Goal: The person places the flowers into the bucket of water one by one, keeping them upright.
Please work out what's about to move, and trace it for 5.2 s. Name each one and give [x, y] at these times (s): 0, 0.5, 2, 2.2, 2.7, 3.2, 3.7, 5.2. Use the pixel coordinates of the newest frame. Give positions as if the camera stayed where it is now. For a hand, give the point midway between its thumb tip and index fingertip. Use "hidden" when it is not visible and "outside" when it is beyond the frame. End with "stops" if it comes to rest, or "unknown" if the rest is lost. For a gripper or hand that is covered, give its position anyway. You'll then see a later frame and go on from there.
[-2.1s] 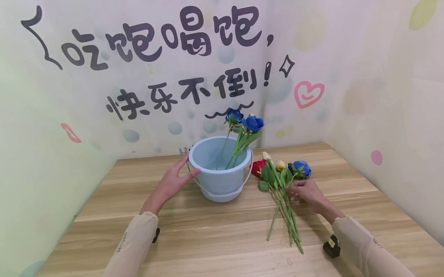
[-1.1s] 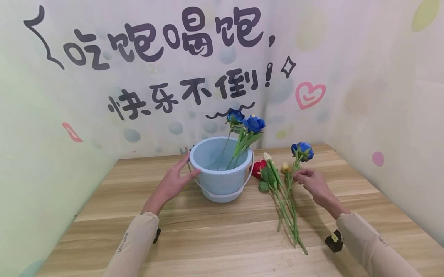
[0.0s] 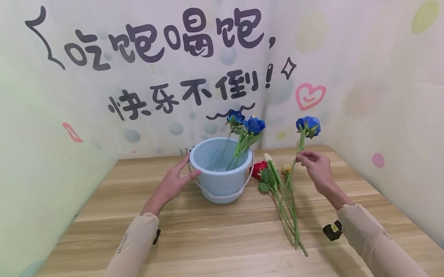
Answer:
blue rose: [295, 162] [289, 154] [275, 140] [273, 138] [271, 131] [266, 136] [255, 141] [255, 150]
right hand: [297, 154] [289, 149] [276, 135] [275, 132] [274, 125] [267, 133] [256, 142] [261, 161]

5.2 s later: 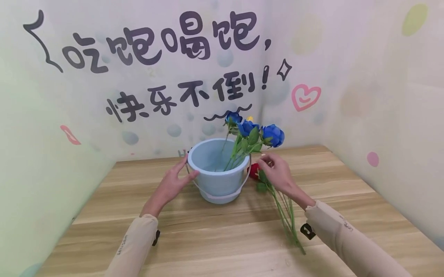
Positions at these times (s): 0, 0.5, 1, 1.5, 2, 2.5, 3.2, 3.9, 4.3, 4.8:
yellow tulip: [290, 204] [290, 204] [290, 204] [290, 204] [291, 199] [291, 198] [290, 192] [289, 175] [286, 167] [281, 156]
right hand: [258, 161] [284, 172] [293, 186] [292, 195] [290, 196] [289, 197] [289, 187] [288, 170] [288, 160] [284, 151]

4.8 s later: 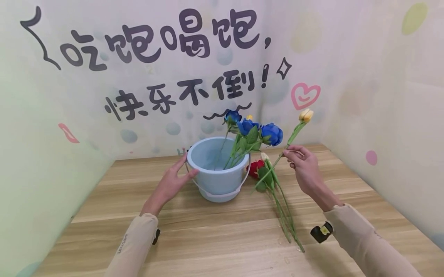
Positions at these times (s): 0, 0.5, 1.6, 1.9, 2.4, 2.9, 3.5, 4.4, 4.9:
yellow tulip: [281, 155] [279, 141] [261, 141] [253, 146] [250, 147] [244, 151] stops
right hand: [283, 150] [282, 139] [260, 143] [254, 147] [248, 150] [258, 160] [281, 181] [282, 192] [281, 192]

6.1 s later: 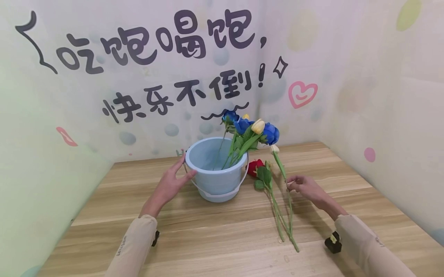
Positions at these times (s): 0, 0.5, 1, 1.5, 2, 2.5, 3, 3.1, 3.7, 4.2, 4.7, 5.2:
cream-white tulip: [287, 184] [289, 179] [290, 166] [285, 160] [279, 149] [273, 140] [267, 141] [266, 142] [255, 145] [250, 146] [245, 147] [241, 145]
right hand: [286, 185] [288, 176] [289, 166] [286, 157] [281, 146] [276, 137] [270, 139] [269, 140] [256, 144] [249, 147] [244, 150] [248, 156]

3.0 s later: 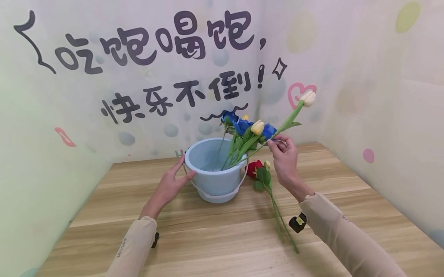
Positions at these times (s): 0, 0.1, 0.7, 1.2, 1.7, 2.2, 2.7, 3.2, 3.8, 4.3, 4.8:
cream-white tulip: [267, 142] [266, 143] [254, 146] [250, 147] [245, 148] [241, 146] stops
right hand: [270, 140] [268, 141] [256, 145] [249, 148] [244, 151] [248, 157] [268, 165] [275, 181] [273, 193] stops

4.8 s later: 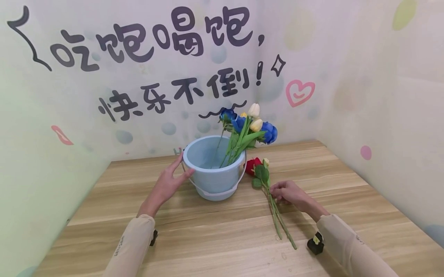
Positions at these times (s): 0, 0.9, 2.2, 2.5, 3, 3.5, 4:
pale yellow tulip: [270, 193] [271, 192] [278, 188] [278, 187] [280, 184] [280, 180] [281, 175]
right hand: [270, 193] [270, 192] [276, 184] [276, 182] [278, 179] [279, 175] [280, 172]

